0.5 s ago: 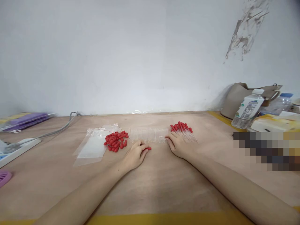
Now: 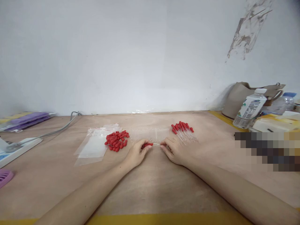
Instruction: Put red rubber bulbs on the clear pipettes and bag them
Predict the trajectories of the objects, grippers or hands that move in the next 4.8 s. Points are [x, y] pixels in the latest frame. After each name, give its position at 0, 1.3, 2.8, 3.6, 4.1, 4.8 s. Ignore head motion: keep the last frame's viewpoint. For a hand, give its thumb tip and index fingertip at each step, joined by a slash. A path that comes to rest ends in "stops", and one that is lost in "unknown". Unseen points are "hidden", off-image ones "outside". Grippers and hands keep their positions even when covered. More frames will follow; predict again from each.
red rubber bulb: [149, 144] [148, 149] [179, 121] [181, 125] hidden hidden
clear pipette: [158, 144] [158, 148] [183, 128] hidden hidden hidden
left hand: [151, 146]/[152, 145] [151, 150]/[153, 152] [149, 150]/[150, 143] [150, 150]/[152, 149] [149, 150]/[152, 150] [131, 139]/[127, 138]
right hand: [163, 146]/[162, 147] [163, 148]/[162, 149] [181, 129]/[181, 130] [177, 130]/[181, 133] [171, 133]/[173, 135] [174, 137]/[177, 138]

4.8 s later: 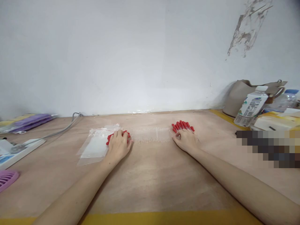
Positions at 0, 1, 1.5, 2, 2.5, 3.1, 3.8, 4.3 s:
clear pipette: hidden [168, 132] [162, 139] [158, 145] [159, 149] stops
left hand: [132, 139]/[128, 138] [125, 139]/[124, 140] [150, 150]/[151, 149] [152, 146]/[153, 146] [153, 150]/[154, 150] [152, 151]/[154, 151] [153, 152]/[154, 153] [154, 152]/[154, 150]
right hand: [175, 136]/[177, 137] [175, 136]/[169, 132] [167, 140]/[164, 138] [162, 147]/[159, 146] [161, 150]/[159, 151] [161, 150]/[163, 156] [162, 149]/[163, 152] [159, 149]/[162, 154]

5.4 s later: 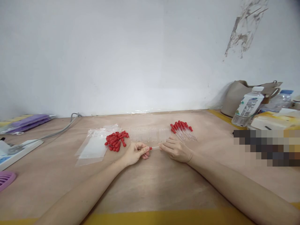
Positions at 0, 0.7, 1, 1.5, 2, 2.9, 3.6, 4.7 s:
red rubber bulb: [149, 148] [179, 122] [178, 123] hidden hidden hidden hidden hidden
clear pipette: [157, 148] [183, 129] [183, 130] hidden hidden hidden hidden hidden
clear pipette: hidden hidden hidden hidden hidden [171, 131] [158, 144] [158, 150]
left hand: [152, 148]/[149, 153] [152, 153]/[151, 148] [152, 153]/[152, 148] [152, 153]/[152, 149] [152, 154]/[152, 149] [125, 143]/[129, 141] [150, 148]/[152, 147] [153, 152]/[155, 152]
right hand: [164, 148]/[160, 147] [183, 126]/[186, 132] [181, 127]/[186, 133] [172, 132]/[176, 136] [172, 133]/[175, 138] [172, 133]/[167, 130] [163, 145]/[160, 145] [162, 149]/[160, 151]

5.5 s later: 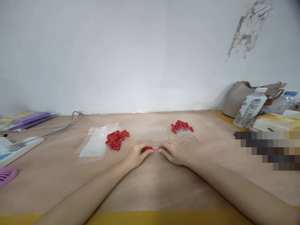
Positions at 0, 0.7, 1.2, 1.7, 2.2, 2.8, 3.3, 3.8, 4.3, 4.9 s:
red rubber bulb: [148, 149] [148, 149] [148, 150] [171, 122] [174, 124] hidden hidden hidden hidden hidden
clear pipette: [157, 148] [157, 149] [157, 150] [176, 129] [178, 131] hidden hidden hidden hidden hidden
red rubber bulb: hidden hidden hidden hidden hidden hidden hidden hidden [136, 133] [148, 145]
clear pipette: hidden hidden hidden hidden hidden hidden [169, 130] [165, 132] [164, 135] [157, 143]
left hand: [152, 150]/[153, 150] [152, 152]/[153, 152] [152, 152]/[154, 152] [149, 150]/[150, 143] [150, 150]/[151, 145] [150, 150]/[151, 149] [148, 148]/[146, 151] [126, 133]/[127, 134] [137, 136]/[139, 132] [150, 147]/[147, 145]
right hand: [161, 150]/[159, 150] [161, 149]/[160, 152] [159, 149]/[161, 155] [176, 130]/[176, 132] [178, 129]/[181, 134] [174, 135]/[176, 139] [172, 134]/[172, 134] [169, 136]/[166, 136] [168, 139]/[167, 140] [163, 145]/[161, 146]

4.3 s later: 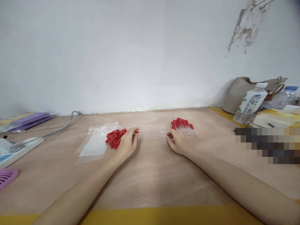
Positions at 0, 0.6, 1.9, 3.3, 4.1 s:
red rubber bulb: [136, 132] [148, 143] [148, 145] [155, 131] [190, 124]
clear pipette: [164, 133] [158, 141] [158, 145] [164, 133] [194, 129]
left hand: [137, 134]/[139, 130] [150, 145]/[147, 143] [152, 148]/[153, 146] [150, 145]/[148, 137] [150, 147]/[151, 146]
right hand: [168, 137]/[167, 138] [163, 143]/[162, 143] [162, 145]/[160, 144] [166, 135]/[164, 136] [192, 128]/[193, 129]

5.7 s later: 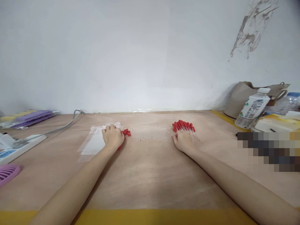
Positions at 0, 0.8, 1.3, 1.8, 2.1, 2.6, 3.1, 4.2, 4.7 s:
red rubber bulb: hidden [151, 148] [150, 142] [151, 146] [152, 147] [150, 146] [150, 148] [172, 128] [171, 127]
clear pipette: [171, 134] [163, 138] [159, 143] [159, 146] [160, 147] [160, 147] [159, 148] hidden hidden
left hand: [121, 133]/[120, 133] [153, 150]/[154, 146] [151, 144]/[153, 144] [154, 147]/[155, 148] [155, 149]/[156, 152] [154, 149]/[155, 150] [154, 150]/[155, 149] [152, 148]/[153, 146] [144, 143]/[144, 143]
right hand: [174, 135]/[176, 138] [168, 140]/[164, 140] [164, 145]/[161, 145] [163, 147]/[161, 149] [164, 147]/[162, 149] [164, 147]/[163, 149] [161, 147]/[161, 150] [173, 130]/[174, 133] [170, 132]/[172, 135]

